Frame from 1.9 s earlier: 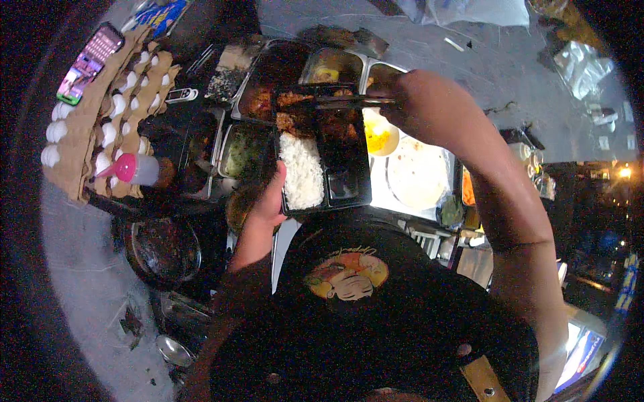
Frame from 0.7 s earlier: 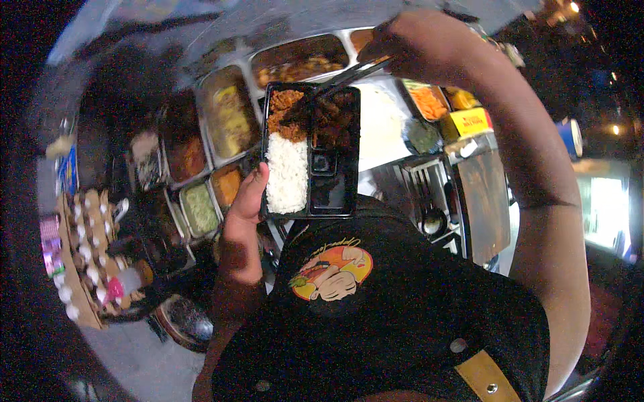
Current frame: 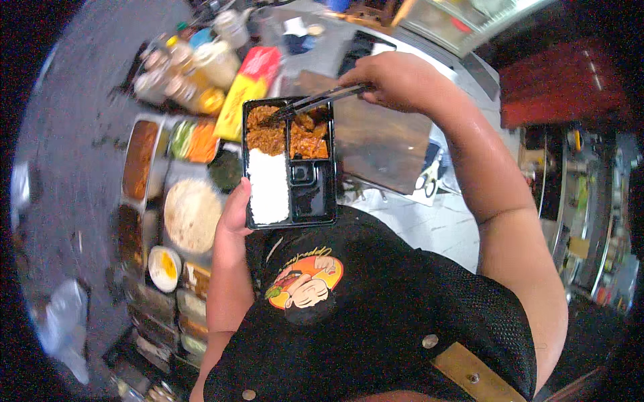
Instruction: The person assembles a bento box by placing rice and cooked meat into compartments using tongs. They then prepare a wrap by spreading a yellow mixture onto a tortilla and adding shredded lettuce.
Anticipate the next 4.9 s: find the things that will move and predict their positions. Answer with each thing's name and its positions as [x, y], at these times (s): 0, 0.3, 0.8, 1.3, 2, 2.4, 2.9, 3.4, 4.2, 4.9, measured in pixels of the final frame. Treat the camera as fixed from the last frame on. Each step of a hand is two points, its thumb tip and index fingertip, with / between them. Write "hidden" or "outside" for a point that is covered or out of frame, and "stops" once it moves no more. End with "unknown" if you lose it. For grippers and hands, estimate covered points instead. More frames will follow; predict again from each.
black bento tray with rice: [290, 162] [376, 120] [414, 110] [417, 104] [419, 101] [421, 104] [424, 103] [432, 75] [426, 68] hidden
black bento tray with rice: [364, 48] [364, 48] [364, 48] [364, 48] [364, 48] [364, 48] [364, 48] [364, 48] [366, 62] [232, 204]
metal tongs with black tips: [322, 98] [443, 117] [457, 123] [459, 122] [459, 117] [457, 118] [455, 120] [470, 137] [441, 126] [236, 121]
left hand: [244, 173]/[273, 169] [324, 128]/[337, 139] [366, 117]/[372, 128] [379, 116]/[379, 121] [376, 113]/[382, 122] [376, 113]/[381, 124] [381, 109]/[384, 119] [407, 74]/[395, 78] [341, 61]/[334, 62] [226, 228]/[219, 215]
right hand: [377, 94]/[352, 80] [479, 141]/[472, 123] [475, 148]/[473, 139] [474, 146]/[475, 146] [470, 137]/[471, 136] [473, 142]/[474, 141] [474, 142]/[472, 134] [483, 162]/[483, 155] [460, 151]/[458, 144] [284, 123]/[273, 107]

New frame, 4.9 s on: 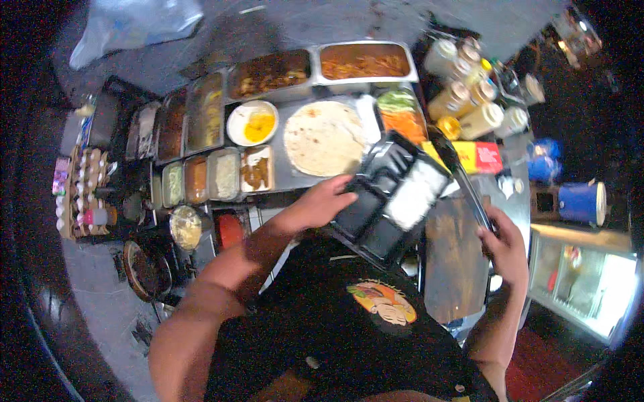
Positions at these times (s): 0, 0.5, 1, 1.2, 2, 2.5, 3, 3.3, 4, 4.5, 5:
black bento tray with rice: [387, 199] [216, 172] [206, 162] [205, 156] [230, 126] [237, 118] [205, 134] [206, 144] [212, 124] [227, 107] [228, 111]
metal tongs with black tips: [465, 184] [282, 76] [279, 77] [279, 77] [256, 84] [236, 124] [302, 70] [292, 77] [296, 73] [246, 116] [244, 118]
first portion of glazed brown meat: hidden hidden hidden hidden [213, 88] [233, 149] [207, 167] [204, 179] [218, 150] [234, 138] [236, 145]
second portion of glazed brown meat: hidden hidden hidden hidden hidden hidden hidden hidden [268, 77] [213, 124] [233, 136]
left hand: [355, 196]/[357, 179] [196, 196]/[194, 187] [185, 185]/[187, 181] [184, 177]/[186, 173] [208, 139]/[210, 141] [211, 133]/[216, 136] [182, 154]/[189, 154] [181, 165]/[188, 165] [194, 147]/[196, 142] [208, 127]/[214, 125] [210, 131]/[213, 130]
right hand: [479, 232]/[483, 213] [297, 78]/[296, 67] [286, 80]/[288, 75] [289, 81]/[291, 76] [282, 86]/[279, 76] [257, 123]/[249, 110] [320, 77]/[318, 62] [307, 82]/[309, 75] [318, 77]/[315, 68] [273, 119]/[272, 103] [269, 126]/[269, 112]

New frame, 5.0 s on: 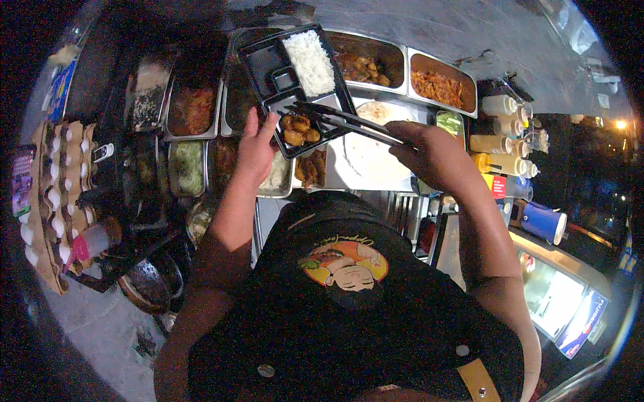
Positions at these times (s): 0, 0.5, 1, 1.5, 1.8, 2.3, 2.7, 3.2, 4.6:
black bento tray with rice: [298, 90] [268, 109] [264, 112] [289, 94] [309, 94] [311, 105] [336, 116] [371, 114] [433, 108]
metal tongs with black tips: [354, 124] [413, 89] [386, 77] [404, 95] [379, 146] [446, 124] [458, 100] [459, 101] [476, 137]
first portion of glazed brown meat: [300, 137] [267, 160] [265, 162] [289, 142] hidden hidden hidden hidden hidden
second portion of glazed brown meat: [296, 124] [264, 147] [262, 150] [285, 130] hidden hidden hidden hidden hidden
portion of orange spicy meat: hidden hidden hidden hidden hidden hidden hidden [433, 88] [442, 119]
left hand: [271, 113]/[258, 106] [234, 135]/[234, 127] [233, 142]/[228, 131] [261, 115]/[250, 110] [279, 110]/[268, 104] [278, 129]/[270, 115] [313, 141]/[304, 125] [350, 136]/[343, 124] [411, 112]/[412, 106]
right hand: [399, 153]/[392, 132] [433, 111]/[433, 100] [409, 90]/[408, 85] [428, 118]/[424, 104] [424, 163]/[414, 142] [470, 153]/[468, 130] [469, 109]/[468, 102] [475, 111]/[472, 103] [501, 159]/[497, 139]

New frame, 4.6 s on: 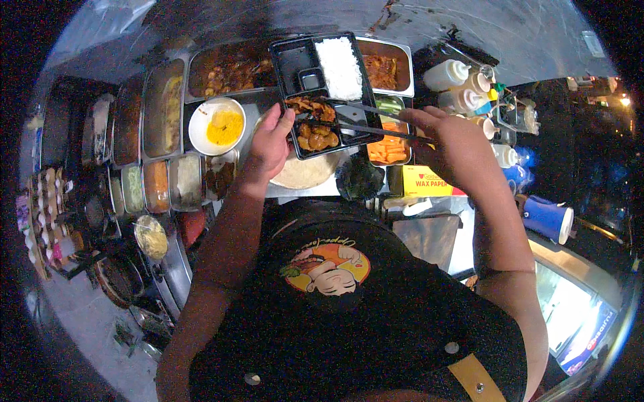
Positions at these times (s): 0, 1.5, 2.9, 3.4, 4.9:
black bento tray with rice: [324, 95] [304, 118] [169, 206] [162, 202] [134, 190]
metal tongs with black tips: [372, 121] [335, 125] hidden hidden [164, 167]
portion of orange spicy meat: [310, 109] [282, 132] [170, 224] [165, 220] [141, 201]
left hand: [288, 108]/[298, 100] [262, 136]/[271, 122] [168, 241]/[167, 227] [175, 240]/[164, 227] [142, 216]/[141, 200]
right hand: [422, 145]/[412, 117] [406, 124]/[389, 105] [135, 119]/[134, 111] [158, 98]/[160, 90] [187, 175]/[188, 155]

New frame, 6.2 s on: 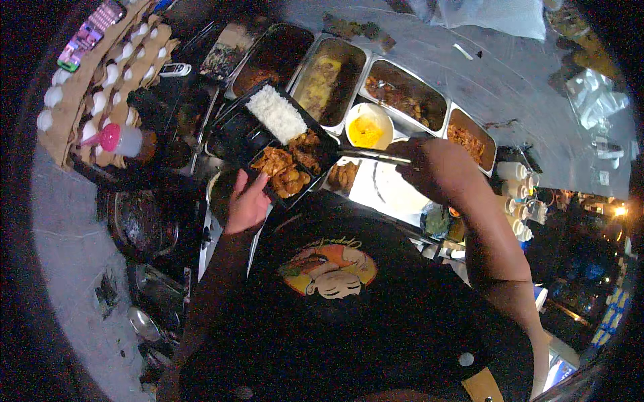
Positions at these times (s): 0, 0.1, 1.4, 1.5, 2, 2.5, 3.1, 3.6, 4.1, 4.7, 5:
black bento tray with rice: [272, 142] [274, 142] [258, 144] [256, 142] [278, 128] [321, 130] [381, 147] [458, 235] [478, 311] [483, 327] [481, 306]
metal tongs with black tips: [370, 154] [372, 156] [330, 44] [348, 51] [379, 139] [388, 170] [423, 193] [457, 269] [459, 339] [454, 369] [429, 373]
portion of orange spicy meat: [272, 161] [272, 162] [264, 162] [264, 158] [276, 145] [303, 148] [341, 157] [407, 215] [443, 284] [464, 299] [474, 287]
portion of dark shredded meat: [306, 151] [307, 152] [289, 144] [288, 140] [312, 135] [348, 147] [397, 171] [456, 253] [468, 322] [471, 336] [470, 313]
left hand: [261, 176]/[261, 159] [261, 176]/[260, 160] [255, 177]/[247, 168] [255, 173]/[248, 163] [269, 159]/[266, 144] [292, 157]/[291, 138] [331, 162]/[333, 140] [399, 219]/[403, 201] [442, 284]/[447, 272] [471, 295]/[469, 292] [482, 284]/[478, 279]
right hand: [407, 167]/[404, 158] [404, 168]/[402, 160] [359, 51]/[357, 40] [379, 69]/[375, 57] [412, 171]/[405, 150] [419, 196]/[414, 179] [444, 227]/[445, 213] [465, 295]/[467, 280] [463, 355]/[466, 345] [446, 388]/[453, 380] [421, 393]/[424, 387]

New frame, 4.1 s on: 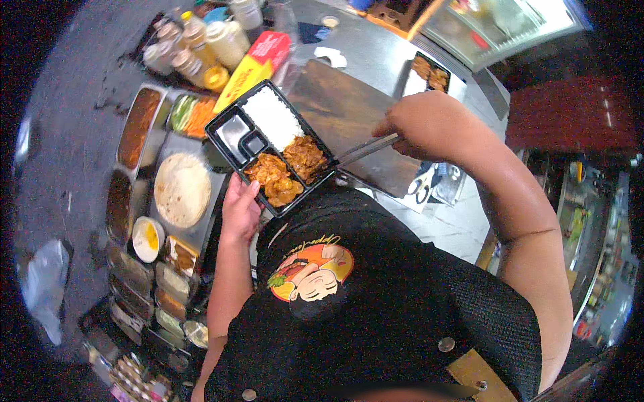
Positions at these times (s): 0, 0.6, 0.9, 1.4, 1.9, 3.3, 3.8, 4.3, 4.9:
black bento tray with rice: [272, 148] [361, 85] [373, 53] [378, 58] [428, 70] stops
metal tongs with black tips: [364, 152] [455, 146] [452, 179] [446, 184] [338, 113] hidden hidden hidden hidden
portion of orange spicy meat: [266, 170] [330, 101] [350, 57] [361, 61] hidden hidden hidden hidden hidden
portion of dark shredded meat: [304, 158] [370, 116] [375, 75] [381, 78] [423, 84] stops
left hand: [257, 182]/[253, 162] [318, 95]/[323, 90] [343, 46]/[341, 48] [358, 53]/[356, 49] [273, 187]/[274, 179] [216, 197]/[220, 194] [243, 118]/[246, 116] [237, 98]/[234, 92] [247, 101]/[243, 101]
right hand: [410, 143]/[391, 131] [489, 172]/[481, 151] [480, 208]/[477, 193] [474, 208]/[470, 192] [378, 124]/[371, 110] [331, 206]/[336, 190] [388, 193]/[392, 185] [389, 188]/[391, 180] [343, 177]/[351, 170]

